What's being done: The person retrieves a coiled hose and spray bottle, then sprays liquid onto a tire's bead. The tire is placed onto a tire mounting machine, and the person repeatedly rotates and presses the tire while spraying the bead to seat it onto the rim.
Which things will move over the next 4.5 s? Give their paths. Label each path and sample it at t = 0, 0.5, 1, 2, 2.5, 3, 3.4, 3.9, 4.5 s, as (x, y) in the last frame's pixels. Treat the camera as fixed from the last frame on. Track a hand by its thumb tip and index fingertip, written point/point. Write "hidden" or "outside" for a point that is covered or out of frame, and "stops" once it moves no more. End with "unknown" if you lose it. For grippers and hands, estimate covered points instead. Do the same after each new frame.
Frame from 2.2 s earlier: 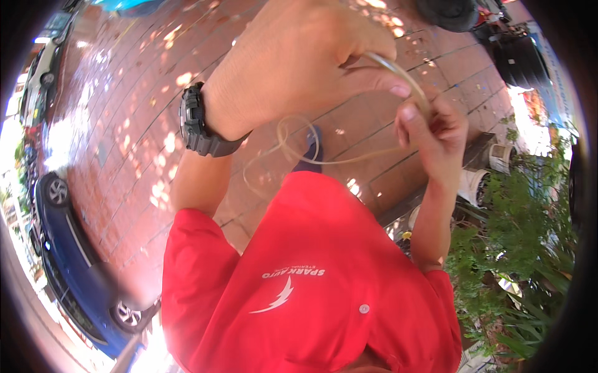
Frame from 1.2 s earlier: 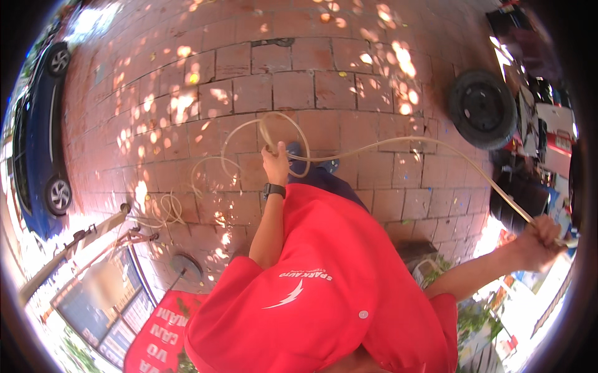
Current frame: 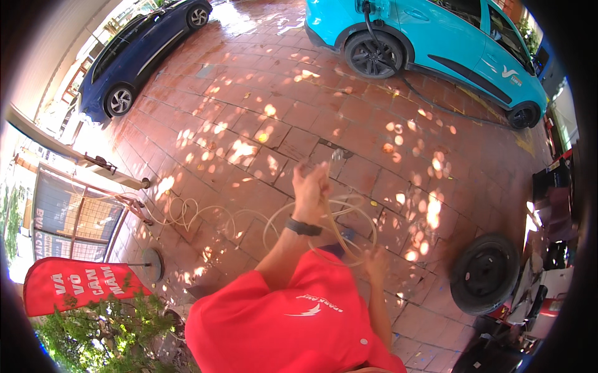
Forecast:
translucent coiled air hose: (332, 219) (419, 188) (401, 235) hidden hidden hidden hidden hidden hidden
black tire on steel rim: (486, 274) (486, 274) (486, 274) (486, 274) (483, 277) (484, 283) (471, 294) (466, 312) (464, 314)
left hand: (324, 166)/(311, 161) (446, 236)/(450, 226) (409, 234)/(409, 227) (500, 239)/(498, 233) (508, 265)/(514, 257) (502, 285)/(510, 274) (508, 273)/(508, 265) (504, 295)/(498, 292) (491, 290)/(482, 285)
right hand: (367, 252)/(377, 248) (446, 241)/(437, 228) (416, 295)/(410, 301) (452, 307)/(444, 311) (454, 291)/(445, 295) (458, 309)/(450, 311) (481, 307)/(470, 304) (485, 318)/(472, 319) (482, 331)/(467, 337)

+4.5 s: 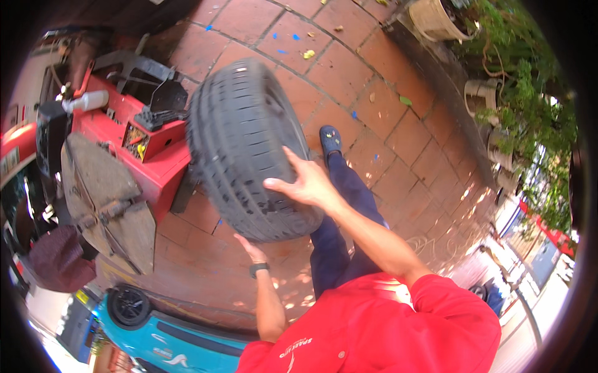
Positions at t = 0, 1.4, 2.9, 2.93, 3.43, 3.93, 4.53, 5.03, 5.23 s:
black tire on steel rim: (254, 151) (255, 160) (273, 183) (270, 184) (258, 171) (261, 175) (256, 165) (245, 164) (247, 167)
left hand: (233, 235)/(239, 220) (262, 220)/(273, 206) (231, 240)/(248, 228) (227, 242)/(247, 231) (250, 241)/(256, 222) (224, 235)/(235, 221) (243, 232)/(247, 216) (231, 239)/(233, 218) (225, 238)/(231, 217)
right hand: (267, 188)/(286, 149) (294, 154)/(297, 164) (290, 160)/(300, 178) (288, 160)/(298, 178) (312, 166)/(310, 175) (285, 159)/(288, 173) (321, 163)/(319, 167) (292, 160)/(296, 168) (291, 163)/(299, 171)

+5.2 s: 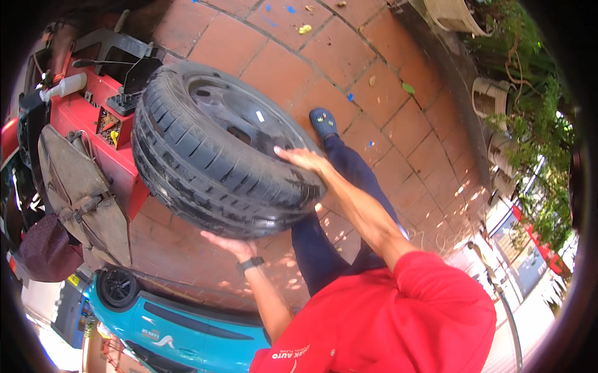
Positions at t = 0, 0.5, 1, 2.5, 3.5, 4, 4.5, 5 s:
black tire on steel rim: (227, 151) (225, 154) (194, 151) (153, 96) (155, 105) (133, 97) (139, 92) (144, 92)
bead breaker arm with blade and lever: (148, 50) (148, 50) (148, 50) (169, 8) (167, 9) (165, 8) (166, 9) (168, 12)
left hand: (198, 235)/(206, 208) (209, 220)/(200, 212) (203, 188)/(189, 193) (127, 115)/(128, 131) (189, 125)/(151, 156) (152, 87)/(115, 114) (115, 88)/(96, 110) (108, 70)/(94, 95)
right hand: (274, 151)/(284, 157) (284, 139)/(298, 144) (91, 80)/(91, 53) outside outside outside outside outside

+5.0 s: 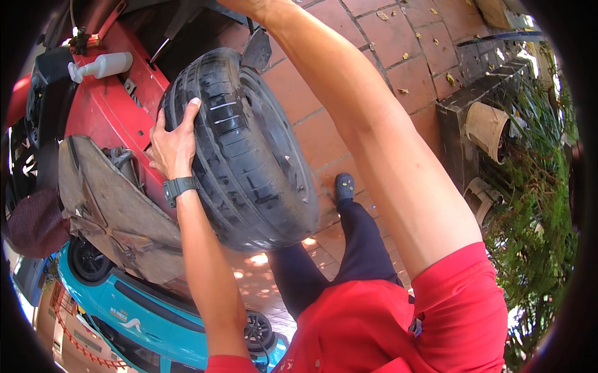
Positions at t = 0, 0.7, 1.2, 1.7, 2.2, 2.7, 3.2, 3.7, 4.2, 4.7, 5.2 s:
black tire on steel rim: (238, 151) (240, 155) (248, 166) (246, 162) (245, 164) (246, 160) (246, 162) (233, 165) (230, 162) (231, 184) (235, 160)
white spray bottle: (105, 65) (105, 65) (105, 65) (105, 65) (105, 65) (105, 65) (105, 65) (105, 65) (103, 70) (95, 64) (318, 92)
bead breaker arm with blade and lever: (257, 30) (242, 36) (250, 35) stops
left hand: (198, 104)/(158, 112) (191, 109)/(155, 116) (190, 193)/(164, 185) (212, 222)/(210, 211) (214, 223)/(216, 213) (213, 225)/(221, 218) (210, 227)/(217, 220) (234, 224)/(224, 218) (247, 224)/(226, 217) (237, 211)/(223, 212) (216, 228)/(213, 220)
right hand: outside outside (282, 200)/(299, 178) (257, 182)/(280, 165) (258, 184)/(282, 167) (258, 186)/(281, 170) (253, 191)/(279, 173) (117, 97)/(139, 79) (93, 70)/(92, 51) (94, 95)/(98, 74) (247, 68)/(256, 74)

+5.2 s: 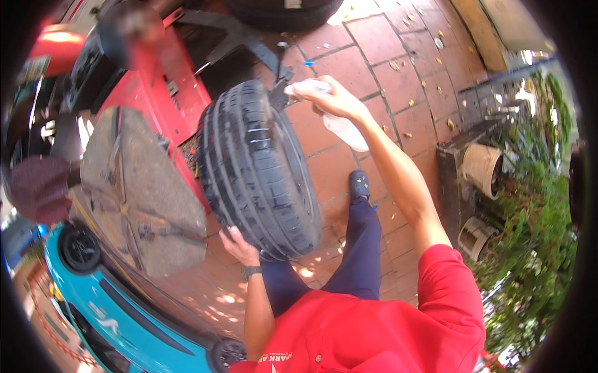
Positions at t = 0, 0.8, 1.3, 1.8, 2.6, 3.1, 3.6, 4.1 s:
black tire on steel rim: (259, 172) (259, 171) (259, 170) (252, 170) (266, 172) (245, 171) (267, 175) (268, 176)
white spray bottle: (338, 119) (323, 117) (322, 116) (262, 81) (157, 62) stops
left hand: (232, 227)/(227, 222) (219, 239)/(225, 229) (223, 238)/(221, 228) (241, 230)/(233, 226) (271, 226)/(245, 222) (259, 221)/(242, 221) (227, 222)/(227, 221) (222, 225)/(223, 220)
right hand: (292, 91)/(294, 99) (261, 95)/(269, 104) (260, 96)/(268, 104) (207, 58)/(216, 54) (148, 55)/(157, 44) (249, 142)/(271, 124) (252, 180)/(288, 158) (255, 179)/(282, 160)

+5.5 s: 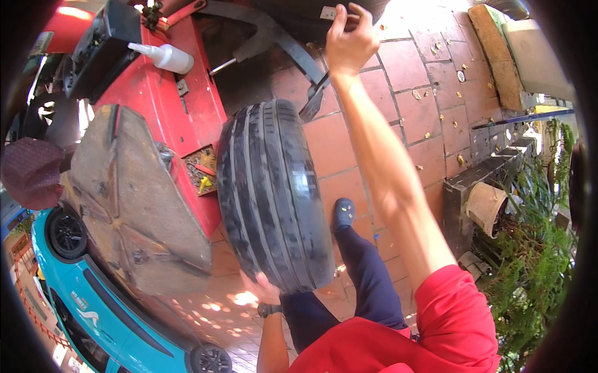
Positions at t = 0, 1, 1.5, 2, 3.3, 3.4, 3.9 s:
black tire on steel rim: (274, 196) (276, 224) (275, 228) (298, 263) (304, 256) (306, 258) (301, 255)
left hand: (260, 275)/(241, 263) (283, 312)/(275, 296) (262, 309)/(256, 294) (235, 310)/(237, 292) (265, 294)/(264, 282) (269, 292)/(271, 282) (276, 294)/(261, 283)
right hand: (335, 10)/(346, 10) (330, 247)/(321, 245) (324, 250)/(318, 245) (342, 266)/(328, 270) (326, 263)/(312, 269) (330, 266)/(318, 266) unknown

